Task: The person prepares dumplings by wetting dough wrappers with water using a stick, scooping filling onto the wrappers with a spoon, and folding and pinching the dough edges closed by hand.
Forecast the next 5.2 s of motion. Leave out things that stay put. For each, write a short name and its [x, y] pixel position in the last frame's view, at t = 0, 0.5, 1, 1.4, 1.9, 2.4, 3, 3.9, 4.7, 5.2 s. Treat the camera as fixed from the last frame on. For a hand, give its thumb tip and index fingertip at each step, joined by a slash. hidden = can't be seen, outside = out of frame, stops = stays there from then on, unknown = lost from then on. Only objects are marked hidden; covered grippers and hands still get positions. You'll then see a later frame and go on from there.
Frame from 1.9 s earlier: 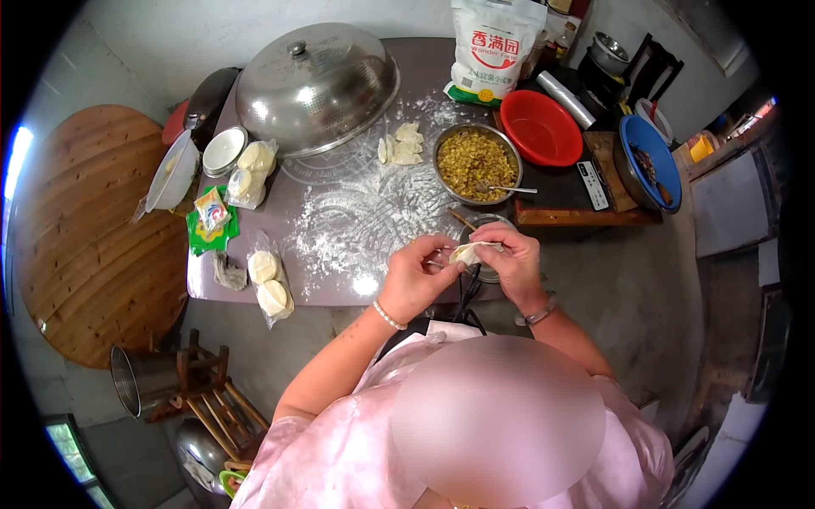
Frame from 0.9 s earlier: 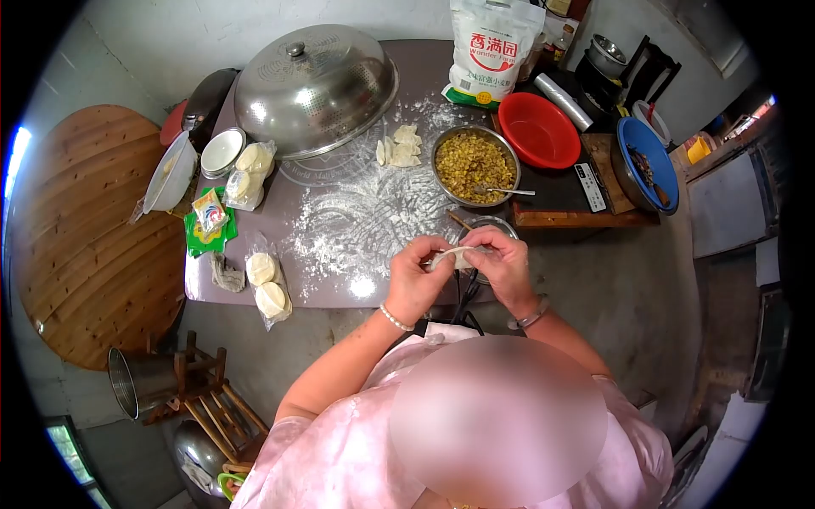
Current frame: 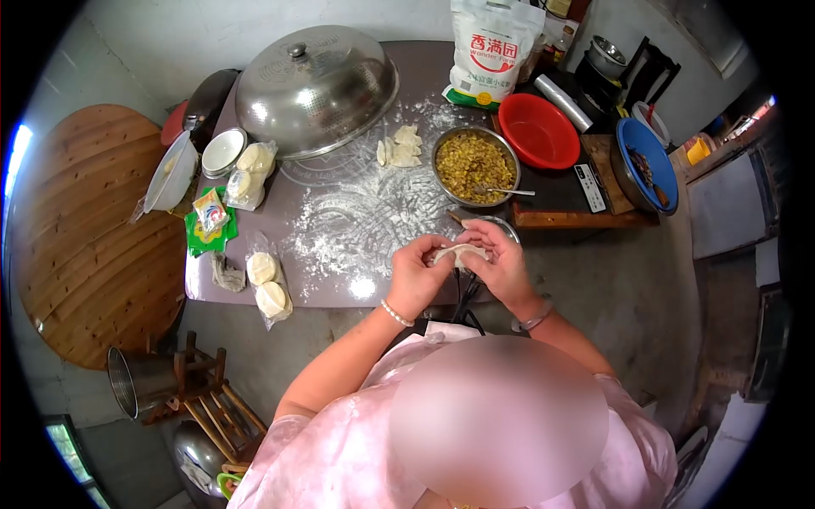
folded white dumpling: [461, 255] [459, 255] [458, 258] [459, 262] [459, 261] [456, 256] [452, 233] [423, 234] [406, 177] [406, 171]
left hand: [451, 256]/[450, 248] [449, 261]/[447, 255] [450, 254]/[447, 251] [451, 261]/[450, 254] [450, 256]/[451, 251] [437, 252]/[438, 247] [465, 266]/[466, 266] [423, 236]/[428, 233] [408, 179]/[404, 181] [398, 201]/[399, 202]
right hand: [462, 251]/[462, 242] [469, 248]/[466, 244] [462, 254]/[461, 249] [460, 259]/[461, 254] [461, 255]/[461, 242] [457, 268]/[451, 246] [455, 240]/[452, 226] [434, 244]/[433, 229] [489, 233]/[485, 229] [486, 240]/[483, 235]

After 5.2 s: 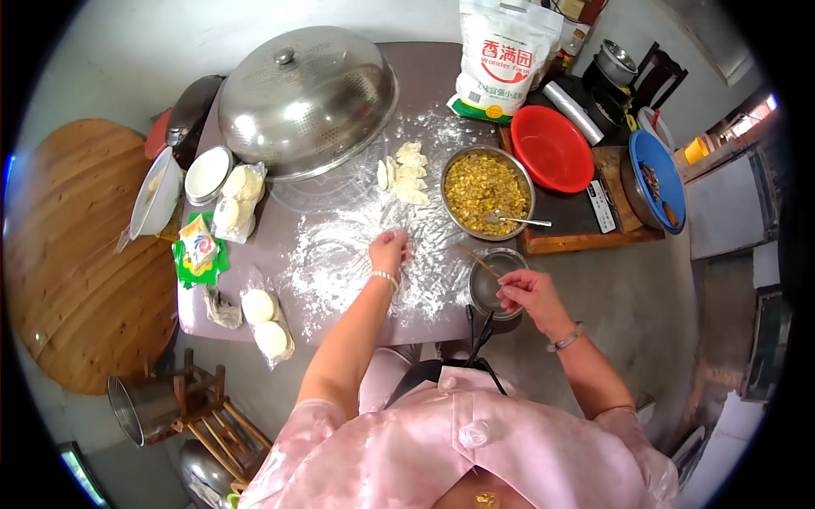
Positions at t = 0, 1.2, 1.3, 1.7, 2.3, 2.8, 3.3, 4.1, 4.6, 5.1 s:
round dough wrapper: hidden hidden hidden [277, 341] [282, 318] [382, 324] [442, 303] [405, 306] [423, 301] [437, 291]
wooden stick: [485, 266] [480, 282] [480, 282] [482, 284] [492, 280] [492, 280] [492, 280] [492, 280] [498, 274] [521, 289]
left hand: [404, 235]/[406, 235] [273, 337]/[273, 323] [274, 337]/[275, 322] [272, 332]/[273, 325] [275, 320]/[270, 313] [360, 323]/[373, 294] [413, 302]/[412, 292] [373, 286]/[411, 271] [390, 278]/[433, 271] [410, 268]/[445, 266]
right hand: [505, 289]/[501, 282] [506, 297]/[503, 287] [504, 298]/[502, 289] [504, 298]/[500, 289] [522, 316]/[528, 327] [432, 293]/[425, 273] [451, 296]/[445, 289] [516, 273]/[517, 264] [522, 290]/[518, 283] [540, 308]/[527, 295]

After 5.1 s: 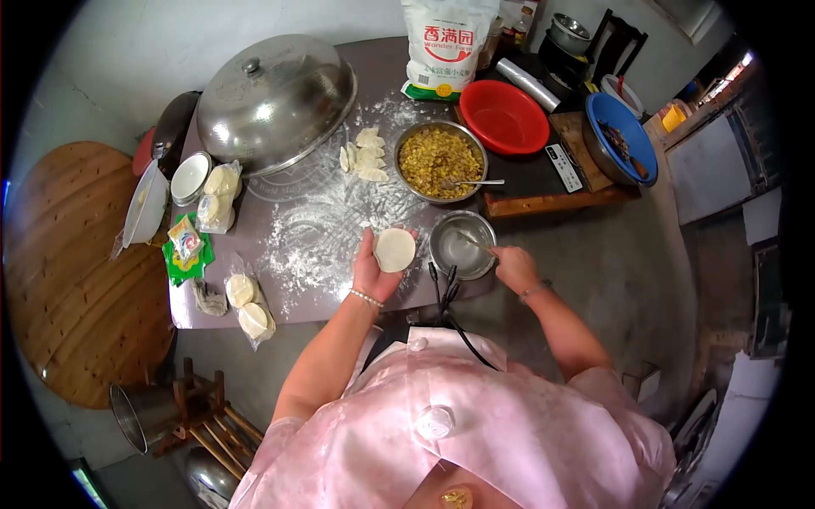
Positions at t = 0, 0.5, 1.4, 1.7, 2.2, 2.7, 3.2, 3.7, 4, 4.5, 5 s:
round dough wrapper: [393, 249] [429, 232] [446, 232] [440, 227] [422, 212] [417, 223] [438, 221] [436, 222] stops
wooden stick: [481, 246] [494, 243] [472, 230] [461, 228] [444, 243] [486, 247] [494, 241] [467, 250] [459, 247] [452, 247] [450, 245]
left hand: [364, 229]/[399, 226] [402, 206]/[438, 207] [407, 200]/[456, 202] [392, 197]/[445, 194] [370, 192]/[423, 179] [368, 199]/[419, 190] [387, 195]/[440, 187] unknown
right hand: [504, 263]/[490, 252] [516, 257]/[506, 247] [501, 249]/[491, 237] [498, 249]/[486, 235] [490, 256]/[476, 246] [511, 261]/[500, 255] [523, 260]/[513, 248] [504, 265]/[493, 255] [500, 260]/[488, 249] stops

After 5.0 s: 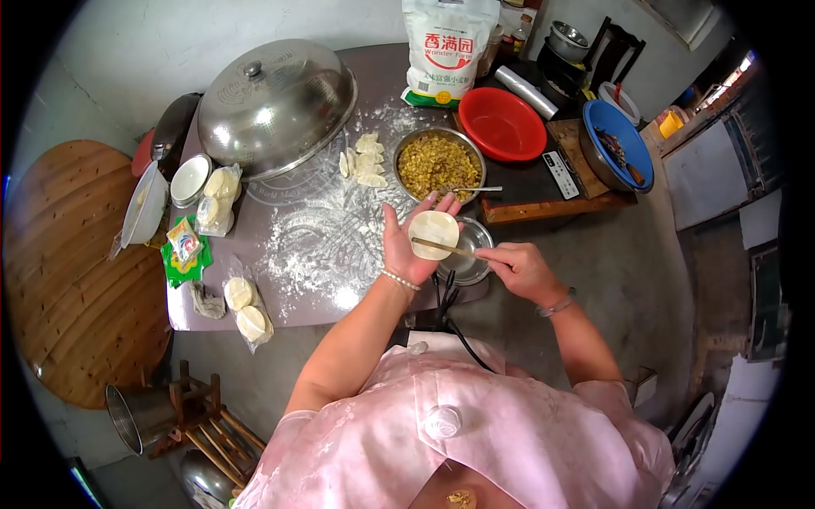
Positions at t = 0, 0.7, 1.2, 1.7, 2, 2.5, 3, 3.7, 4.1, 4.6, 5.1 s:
round dough wrapper: [430, 231] [422, 227] [415, 237] [400, 264] [409, 261] [411, 253] [408, 253] [404, 254] [404, 249] [409, 231] [407, 222]
wooden stick: [450, 249] [446, 255] [474, 231] [450, 241] [450, 241] [458, 246] stops
metal spoon: [472, 190] [472, 190] [472, 190] [472, 190] [472, 190] [466, 185] [465, 180] [470, 180] [471, 184] [476, 180] [452, 191]
right hand: [493, 263]/[480, 253] [490, 268]/[478, 258] [506, 249]/[499, 239] [463, 249]/[466, 249] [464, 246]/[468, 246] [486, 178]/[487, 177] [482, 173]/[480, 177] [479, 171]/[473, 177] [488, 176]/[482, 182] [499, 174]/[492, 179] [481, 181]/[474, 188]

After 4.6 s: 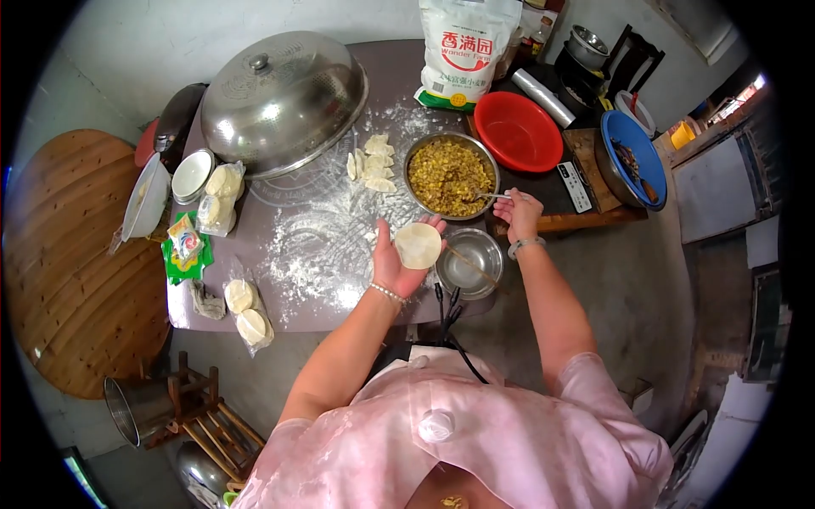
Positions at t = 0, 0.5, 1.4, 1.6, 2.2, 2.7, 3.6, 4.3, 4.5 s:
round dough wrapper: [418, 246] [416, 236] [417, 237] [417, 237] [416, 239] [414, 250] [424, 274] [427, 281] [428, 281]
metal spoon: [490, 195] [467, 211] [462, 226] [463, 224] [484, 196] [486, 212] stops
left hand: [380, 218]/[428, 215] [376, 214]/[420, 203] [387, 212]/[424, 201] [387, 212]/[424, 201] [387, 214]/[422, 206] [385, 223]/[422, 213] [391, 239]/[439, 232] [398, 243]/[449, 240] [400, 245]/[449, 244]
right hand: [514, 187]/[507, 192] [498, 200]/[489, 206] [491, 222]/[480, 221] [495, 219]/[484, 219] [517, 194]/[509, 196] [499, 204]/[508, 196] [460, 292]/[451, 289] [454, 296]/[454, 291] [450, 289]/[451, 284]

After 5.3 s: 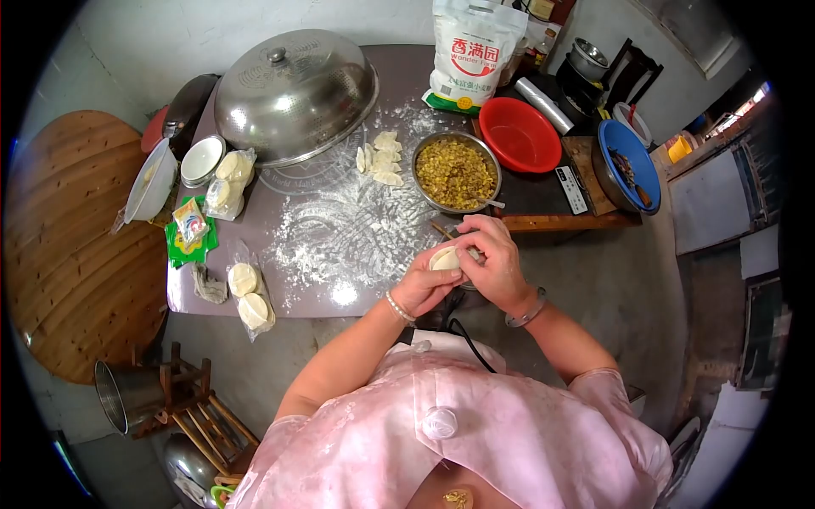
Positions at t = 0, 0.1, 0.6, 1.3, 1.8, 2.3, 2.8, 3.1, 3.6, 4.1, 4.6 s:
left hand: [459, 271]/[472, 241] [460, 268]/[472, 240] [455, 265]/[474, 243] [461, 260]/[458, 237] [447, 247]/[448, 238] [450, 249]/[451, 242] [448, 245]/[448, 238] [447, 246]/[446, 238] [454, 254]/[450, 245] [457, 254]/[454, 237] [455, 256]/[456, 248]
right hand: [463, 250]/[465, 244] [462, 250]/[467, 245] [463, 257]/[460, 246] [466, 247]/[472, 244] [482, 241]/[479, 231] [476, 251]/[472, 235] [471, 256]/[471, 239] [469, 252]/[472, 245] [470, 261]/[473, 239] [475, 255]/[478, 246] [471, 257]/[475, 253]

